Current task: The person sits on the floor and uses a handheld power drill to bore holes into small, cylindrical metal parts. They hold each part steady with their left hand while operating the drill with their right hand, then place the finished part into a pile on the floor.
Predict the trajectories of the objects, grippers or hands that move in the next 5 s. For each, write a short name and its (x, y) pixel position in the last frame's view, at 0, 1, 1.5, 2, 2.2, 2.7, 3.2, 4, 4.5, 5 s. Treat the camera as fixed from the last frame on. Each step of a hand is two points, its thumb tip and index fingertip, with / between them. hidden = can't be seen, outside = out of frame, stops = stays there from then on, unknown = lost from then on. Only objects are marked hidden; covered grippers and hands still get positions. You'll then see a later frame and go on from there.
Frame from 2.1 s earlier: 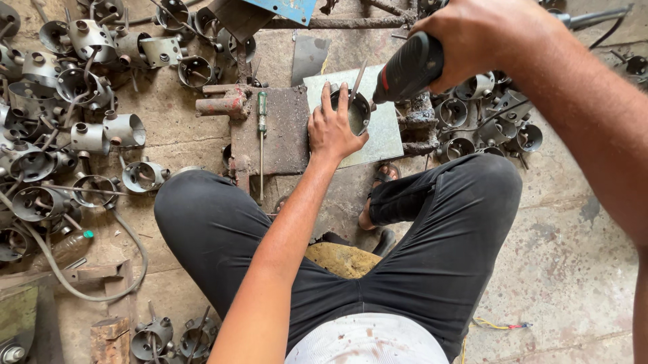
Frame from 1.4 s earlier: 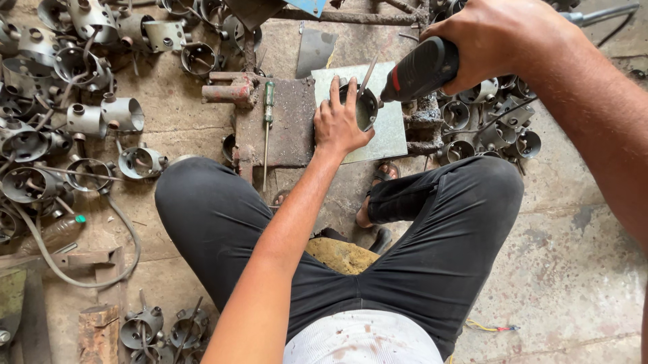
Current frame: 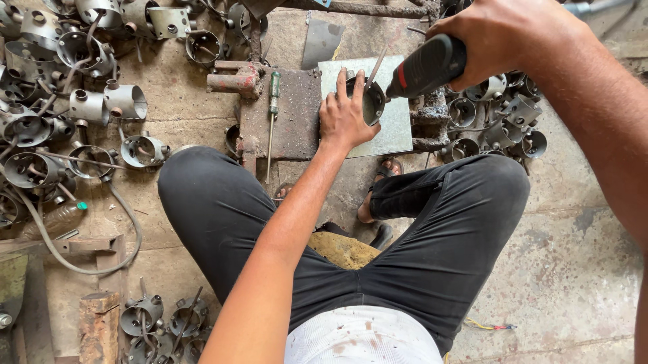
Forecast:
black corded power drill: (429, 67) (436, 62) (434, 58) (436, 56) (437, 58) (444, 57) (486, 55) (457, 74) (460, 78) (455, 98)
left hand: (375, 123)/(358, 69) (374, 123)/(356, 71) (381, 123)/(360, 68) (383, 124)/(361, 68) (382, 124)/(362, 67) (385, 122)/(364, 64) (397, 120)/(370, 71) stops
right hand: (462, 87)/(439, 48) (466, 82)/(457, 20) (452, 81)/(453, 42) (454, 86)/(458, 40) (454, 87)/(456, 39) (462, 86)/(466, 39) (508, 89)/(516, 29) (471, 103)/(481, 45) (474, 109)/(486, 49) (466, 126)/(483, 74)

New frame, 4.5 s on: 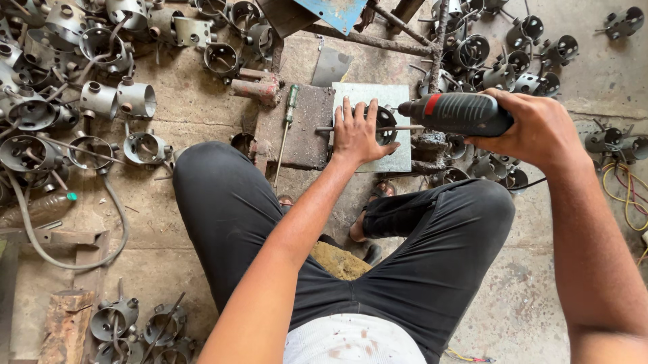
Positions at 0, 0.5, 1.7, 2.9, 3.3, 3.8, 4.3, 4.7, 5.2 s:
black corded power drill: (460, 113) (455, 130) (441, 77) (442, 72) (444, 74) (442, 80) stops
right hand: (471, 141)/(484, 91) (463, 157)/(481, 111) (455, 108)/(468, 56) (452, 99)/(463, 58) (455, 101)/(463, 57) (456, 103)/(464, 63) (455, 104)/(460, 65) stops

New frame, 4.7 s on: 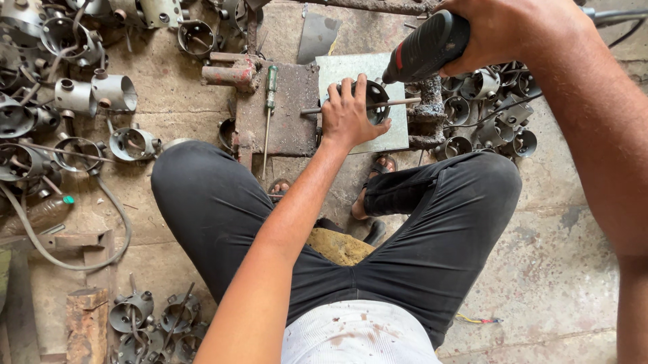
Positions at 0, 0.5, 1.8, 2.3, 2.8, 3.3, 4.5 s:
black corded power drill: (429, 47) (430, 47) (427, 41) (436, 40) (432, 40) (440, 38) (487, 23)
metal cylinder part with cross rod: (368, 103) (368, 101) (370, 97) (374, 94) (374, 91) (376, 89) (373, 97)
left hand: (385, 122)/(358, 76) (383, 121)/(357, 74) (386, 119)/(358, 70) (393, 115)/(362, 66) (393, 115)/(364, 63) (395, 115)/(368, 62) (384, 132)/(390, 81)
right hand: (448, 72)/(447, 25) (450, 71)/(451, 26) (449, 64)/(446, 20) (474, 57)/outside (444, 65)/(447, 21) (454, 71)/(462, 26) (512, 62)/outside

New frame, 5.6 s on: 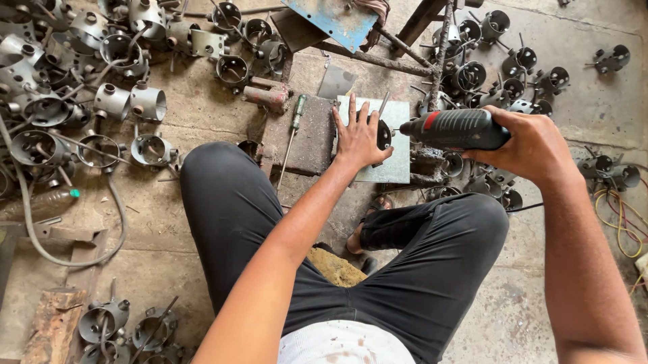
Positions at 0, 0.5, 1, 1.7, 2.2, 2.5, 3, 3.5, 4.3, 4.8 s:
black corded power drill: (459, 128) (447, 115) (437, 100) (441, 100) (441, 99) (445, 98) (444, 99) (443, 107) (440, 109) (437, 108)
right hand: (468, 156)/(480, 108) (454, 139)/(464, 100) (440, 125)/(453, 91) (457, 125)/(459, 91) (458, 121)/(457, 82) (461, 120)/(462, 85) (459, 123)/(454, 84) (464, 124)/(456, 89) (461, 129)/(451, 90) (457, 132)/(453, 93)

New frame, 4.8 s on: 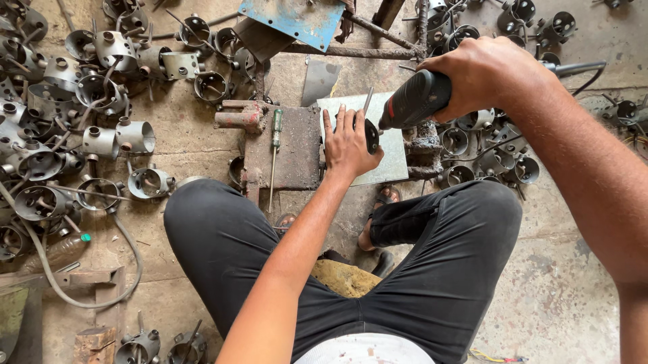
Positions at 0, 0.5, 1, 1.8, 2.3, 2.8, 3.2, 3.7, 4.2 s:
black corded power drill: (417, 99) (416, 99) (417, 103) (416, 101) (419, 101) (453, 89) (452, 95) (442, 116) (452, 123)
metal cylinder part with cross rod: (360, 138) (361, 137) (358, 137) (361, 136) (361, 137) (361, 140) (365, 124) (359, 126) (367, 134)
left hand: (374, 149)/(354, 110) (375, 150)/(354, 112) (373, 150)/(354, 111) (377, 152)/(356, 109) (378, 153)/(358, 109) (374, 163)/(373, 123) (381, 139)/(361, 102) (377, 146)/(355, 106) (384, 150)/(361, 109)
right hand: (442, 121)/(432, 80) (439, 123)/(429, 80) (451, 129)/(420, 68) (431, 121)/(427, 82) (435, 126)/(430, 79) (473, 112)/(473, 63) (472, 119)/(477, 73) (459, 140)/(468, 89) (466, 148)/(472, 96)

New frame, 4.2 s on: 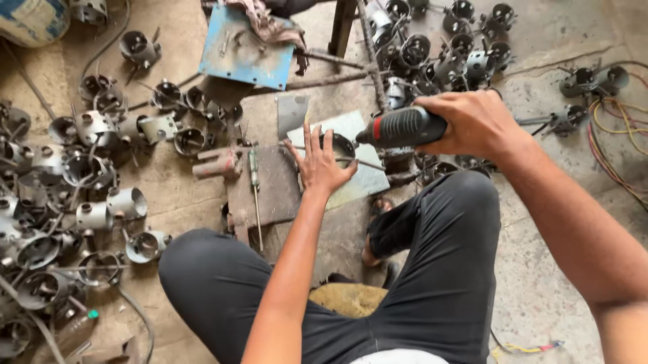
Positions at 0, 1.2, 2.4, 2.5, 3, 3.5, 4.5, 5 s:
black corded power drill: (405, 127) (373, 117) (377, 99) (376, 101) (378, 101) (378, 101) (373, 108) (376, 109)
right hand: (424, 147)/(416, 99) (388, 129)/(366, 93) (393, 124)/(391, 88) (394, 122)/(390, 89) (397, 123)/(389, 86) (398, 124)/(391, 83) (396, 119)/(382, 87) (402, 117)/(383, 86)

